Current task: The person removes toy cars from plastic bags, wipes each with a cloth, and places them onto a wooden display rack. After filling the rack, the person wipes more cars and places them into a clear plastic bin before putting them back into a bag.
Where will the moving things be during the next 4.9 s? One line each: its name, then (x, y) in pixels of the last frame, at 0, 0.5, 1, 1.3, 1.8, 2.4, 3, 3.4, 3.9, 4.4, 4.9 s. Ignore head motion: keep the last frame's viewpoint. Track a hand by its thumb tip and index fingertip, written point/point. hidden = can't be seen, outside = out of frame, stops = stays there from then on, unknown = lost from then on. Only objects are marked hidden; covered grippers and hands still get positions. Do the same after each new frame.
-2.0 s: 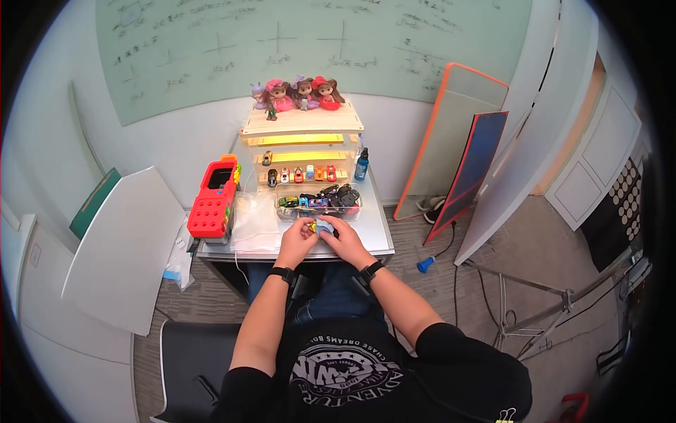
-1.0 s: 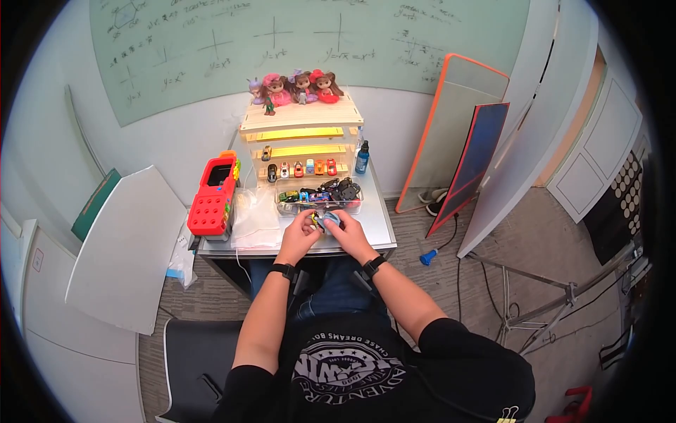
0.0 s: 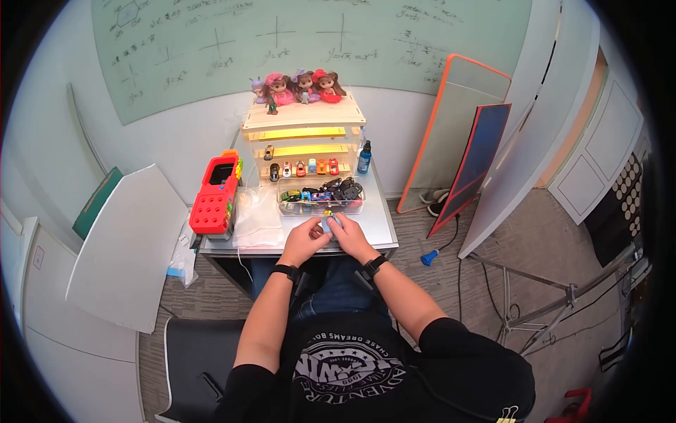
yellow toy car: (327, 215) (325, 219) (323, 215) (325, 217) (328, 215) (323, 216) (322, 218) (320, 218) (316, 229) (322, 221) (321, 223)

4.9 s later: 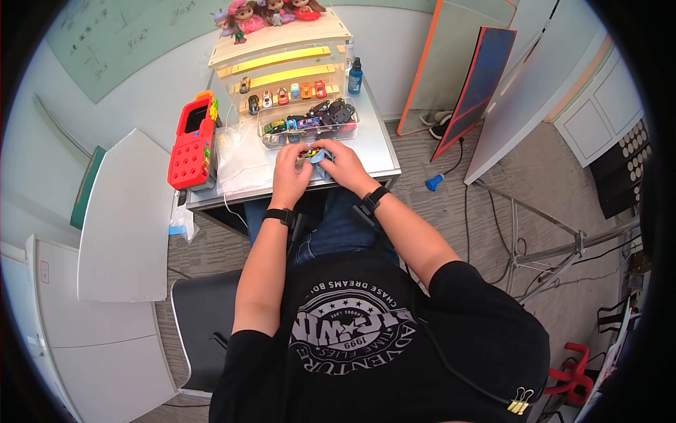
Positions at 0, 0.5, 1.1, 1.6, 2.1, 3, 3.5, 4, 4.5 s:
yellow toy car: (311, 153) (307, 155) (309, 153) (311, 148) (313, 156) (315, 156) (314, 151) (298, 154) (295, 149)
left hand: (307, 162)/(306, 148) (311, 159)/(306, 149) (310, 156)/(305, 148) (313, 161)/(308, 143) (320, 164)/(311, 144) (316, 164)/(307, 156) (315, 159)/(308, 153) (298, 154)/(296, 141) (297, 152)/(285, 135)
right hand: (319, 159)/(315, 144) (321, 161)/(320, 148) (320, 160)/(317, 145) (318, 155)/(321, 145) (323, 144)/(321, 145) (320, 147)/(321, 144) (323, 146)/(321, 145) (332, 143)/(323, 133) (332, 142)/(331, 137)

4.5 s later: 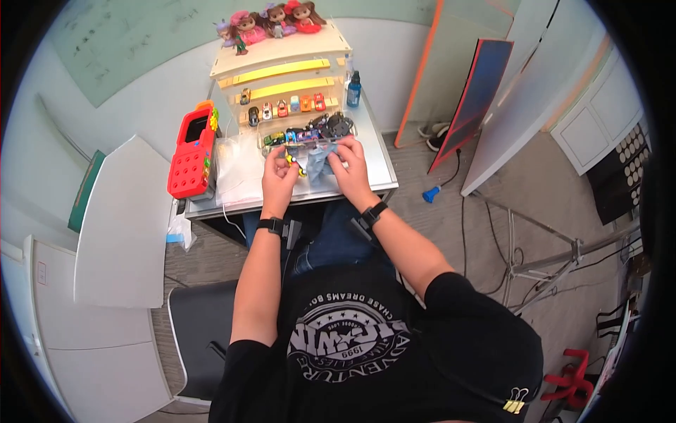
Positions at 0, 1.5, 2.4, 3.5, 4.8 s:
light blue cloth: (320, 160) (316, 163) (307, 165) (310, 172) (308, 172)
left hand: (296, 165)/(284, 147) (292, 166)/(291, 160) (301, 168)/(298, 155) stops
right hand: (331, 156)/(330, 150) (318, 151)/(320, 151) (306, 160)/(307, 151) stops

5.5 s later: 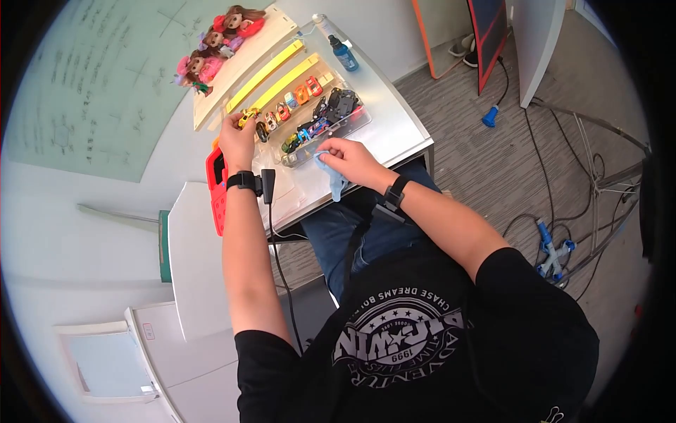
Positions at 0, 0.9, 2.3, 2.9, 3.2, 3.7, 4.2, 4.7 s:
yellow toy car: (248, 116) (255, 101) (254, 108) stops
light blue cloth: (333, 177) (334, 176) hidden (333, 178) (334, 178) (332, 173) (329, 163) (332, 160)
left hand: (250, 117)/(239, 116) (259, 99)/(245, 107) (241, 104)/(239, 97) (251, 106)/(253, 102) (266, 110)/(263, 105) (293, 146)/(284, 144) (316, 161)/(310, 154) (327, 165)/(319, 155)

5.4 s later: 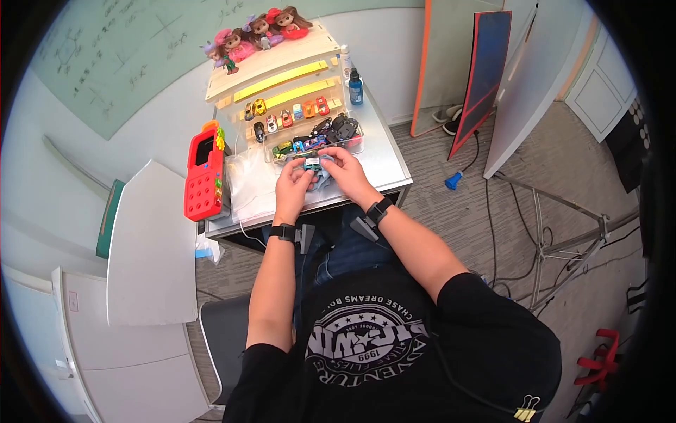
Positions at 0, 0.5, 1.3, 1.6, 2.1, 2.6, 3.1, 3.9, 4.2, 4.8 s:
left hand: (310, 171)/(304, 158) (305, 173)/(302, 159) (306, 172)/(298, 160) (310, 178)/(307, 161) (306, 176)/(306, 160) (308, 180)/(308, 161) (307, 176)/(304, 158) (313, 177)/(306, 160) (312, 176)/(312, 164) (310, 176)/(312, 170)
right hand: (321, 161)/(318, 153) (320, 164)/(316, 155) (317, 170)/(316, 158) (315, 173)/(317, 157) (316, 167)/(326, 157) (313, 171)/(314, 161) (317, 167)/(315, 160) stops

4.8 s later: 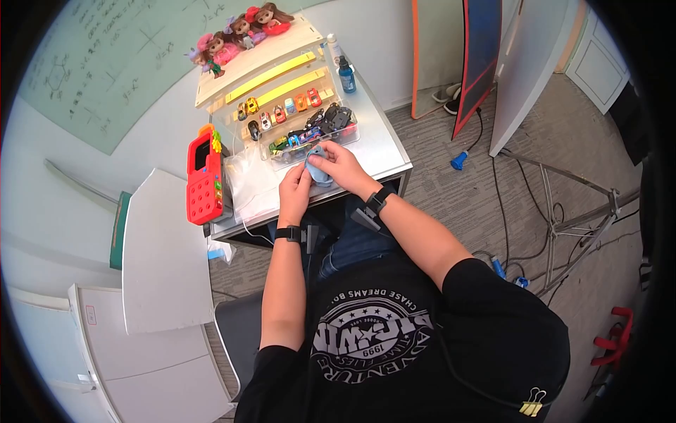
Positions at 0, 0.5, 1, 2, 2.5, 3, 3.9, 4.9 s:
light blue cloth: (319, 167) (324, 168) (322, 169) (322, 168) (322, 168) (318, 166) (306, 169) (305, 162)
teal and white toy car: (309, 162) (311, 160) (309, 165) (308, 162) (307, 162) (307, 169) (289, 162) (308, 168)
left hand: (307, 169)/(309, 163) (309, 168)/(313, 165) (311, 171)/(309, 157) (316, 173)/(303, 153) (315, 175)/(295, 150) (315, 174)/(302, 153) (302, 169)/(285, 154) (310, 172)/(298, 161)

